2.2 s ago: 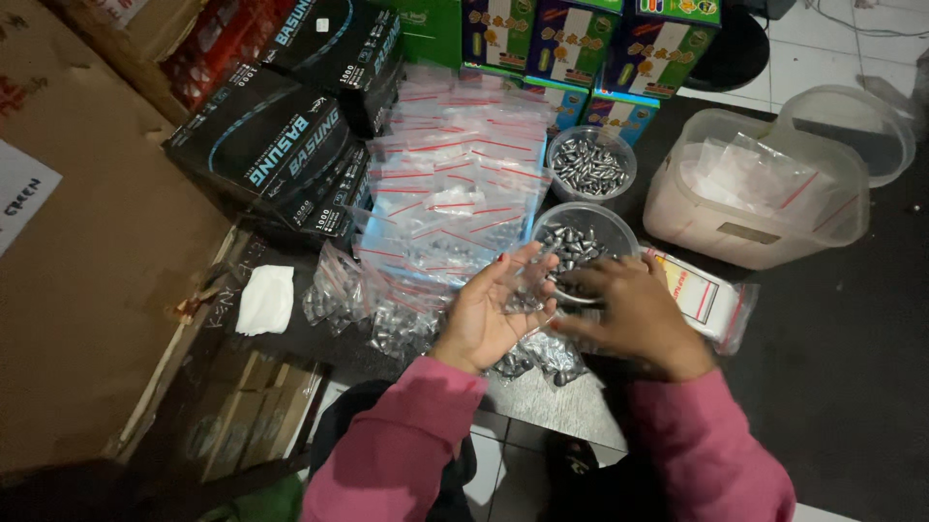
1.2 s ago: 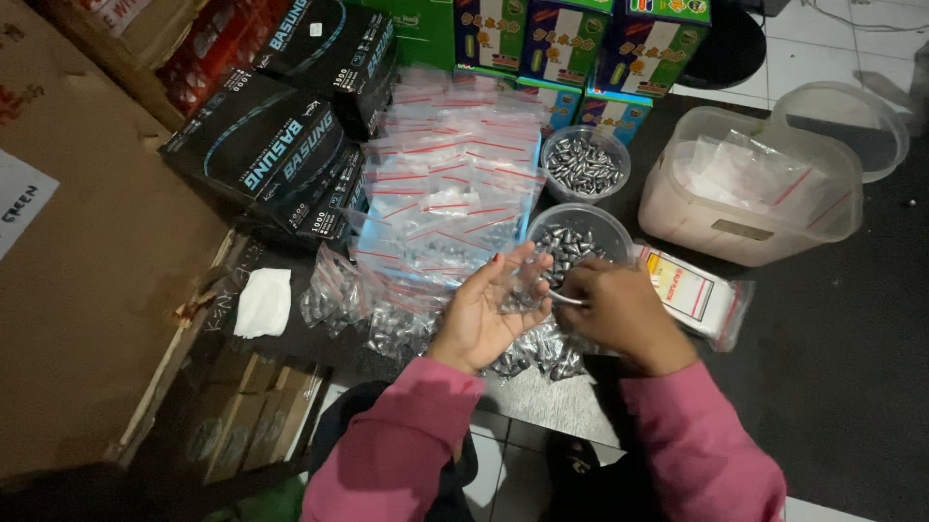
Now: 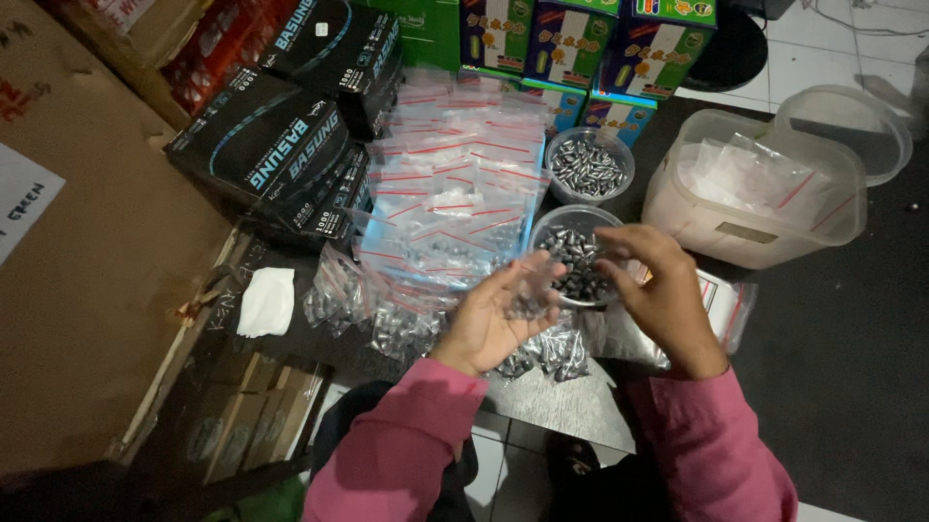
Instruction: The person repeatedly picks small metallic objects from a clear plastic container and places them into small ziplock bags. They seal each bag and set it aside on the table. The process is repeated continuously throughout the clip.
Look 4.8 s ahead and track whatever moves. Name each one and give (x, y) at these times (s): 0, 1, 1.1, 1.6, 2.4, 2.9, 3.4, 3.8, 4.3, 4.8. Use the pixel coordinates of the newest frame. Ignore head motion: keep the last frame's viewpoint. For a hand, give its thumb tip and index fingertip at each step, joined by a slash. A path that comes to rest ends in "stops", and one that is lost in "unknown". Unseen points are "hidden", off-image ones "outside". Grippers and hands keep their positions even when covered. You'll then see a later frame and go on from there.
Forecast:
small clear ziplock bag: (528, 293) (538, 288) (540, 289) (529, 285) (538, 288) (554, 294) (549, 306) (550, 310) (549, 312) (546, 317)
left hand: (513, 262)/(545, 255) (532, 293)/(555, 245) (536, 309)/(558, 241) (519, 307)/(553, 239) (531, 317)/(554, 239) (536, 312)/(558, 242) (552, 317)/(558, 269) (545, 290)/(548, 285) (544, 287)/(548, 283) (548, 292)/(551, 292)
right hand: (590, 268)/(593, 233) (560, 290)/(568, 287) (566, 295)/(579, 290) (562, 299)/(584, 293) (565, 292)/(587, 290) (598, 276)/(597, 260) (567, 291)/(569, 287) (565, 288)/(570, 287) (561, 292)/(568, 293) (555, 300)/(563, 299)

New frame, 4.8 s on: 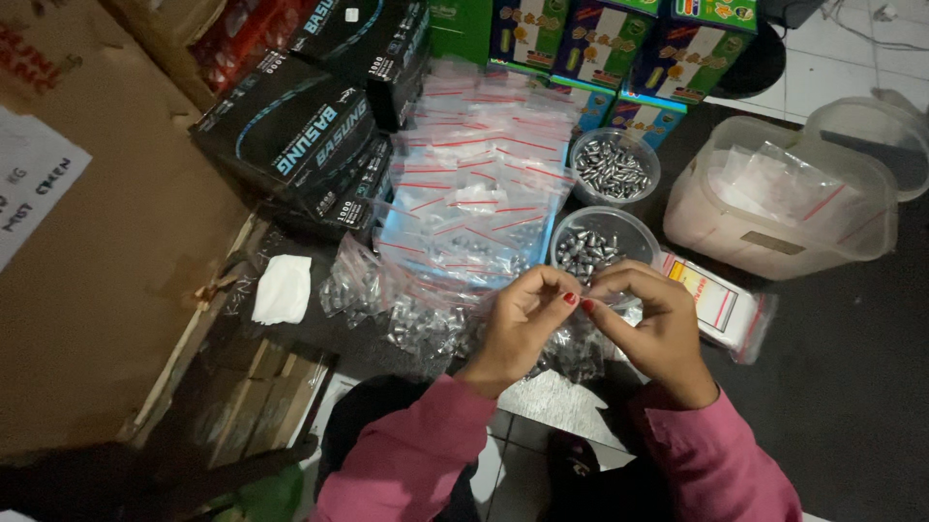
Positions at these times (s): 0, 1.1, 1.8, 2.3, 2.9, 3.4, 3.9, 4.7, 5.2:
small clear ziplock bag: (575, 319) (286, 250) (341, 250) stops
small clear ziplock bag: hidden hidden hidden (606, 362) (592, 332) (581, 326) (592, 339) stops
left hand: (573, 293)/(576, 294) (279, 243)/(275, 240) (380, 257)/(389, 260) (623, 353)/(624, 358) (581, 317)/(591, 305) (567, 306)/(570, 310) (587, 325)/(588, 318) (597, 345)/(605, 298) (590, 341)/(609, 301)
right hand: (581, 301)/(588, 302) (623, 288)/(622, 293) (718, 280)/(719, 279) (680, 297)/(689, 288) (615, 317)/(604, 308) (618, 323)/(595, 319) (588, 328)/(593, 314) (598, 333)/(610, 328) (600, 332)/(594, 325)

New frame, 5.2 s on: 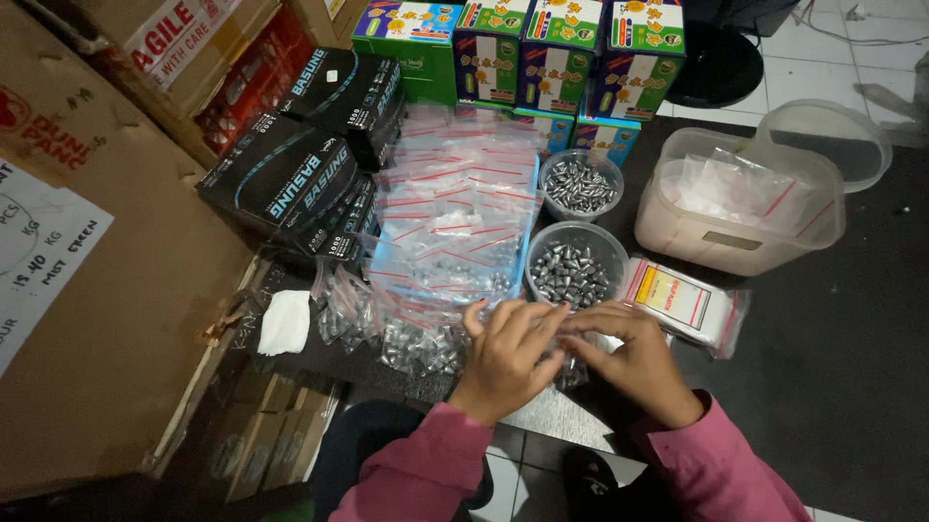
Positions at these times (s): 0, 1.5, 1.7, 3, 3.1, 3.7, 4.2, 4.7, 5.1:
small clear ziplock bag: (563, 348) (482, 301) (486, 302) (573, 346) (572, 346) (568, 339) (542, 320) (512, 303) (527, 311)
small bunch of metal sinkers: hidden (552, 284) (555, 282) (576, 378) (574, 376) (565, 366) (541, 343) (515, 324) (529, 335)
left hand: (559, 348)/(568, 308) (450, 265)/(506, 259) (455, 267)/(509, 261) (557, 311)/(593, 327) (554, 309)/(591, 322) (547, 308)/(586, 321) (504, 285)/(552, 287) (474, 272)/(520, 264) (496, 279)/(539, 276)
right hand: (567, 339)/(560, 333) (542, 300)/(531, 284) (548, 299)/(538, 288) (587, 320)/(577, 308) (588, 319)/(576, 304) (582, 300)/(579, 294) (562, 287)/(573, 281) (545, 310)/(563, 309) (577, 283)/(578, 275)

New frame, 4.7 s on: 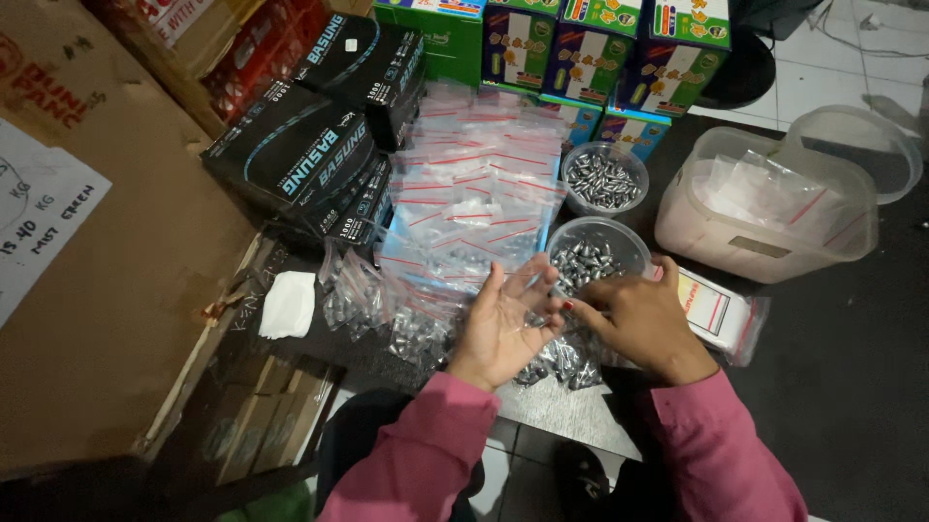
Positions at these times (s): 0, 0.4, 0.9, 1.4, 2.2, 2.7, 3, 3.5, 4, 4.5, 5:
small clear ziplock bag: (533, 297) (547, 306) (574, 326) (549, 313) (540, 306) (568, 323) (564, 319) (543, 302) (545, 302) (568, 311) (558, 306)
small bunch of metal sinkers: (534, 319) (548, 331) (569, 352) (550, 335) (538, 327) (557, 343) (555, 338) (538, 320) (540, 320) (553, 330) (547, 325)
left hand: (495, 263)/(543, 257) (517, 271)/(561, 271) (554, 291)/(592, 304) (518, 277)/(564, 282) (505, 282)/(550, 271) (552, 299)/(590, 300) (545, 292)/(583, 292) (521, 281)/(558, 270) (523, 282)/(559, 273) (551, 294)/(580, 289) (543, 288)/(576, 281)
right hand: (566, 307)/(582, 306) (601, 280)/(601, 273) (592, 298)/(590, 289) (568, 298)/(578, 293) (576, 312)/(589, 304) (598, 280)/(608, 267) (610, 270)/(608, 274) (612, 283)/(622, 286) (596, 284)/(593, 277) (587, 282)/(591, 275) (604, 261)/(600, 262)

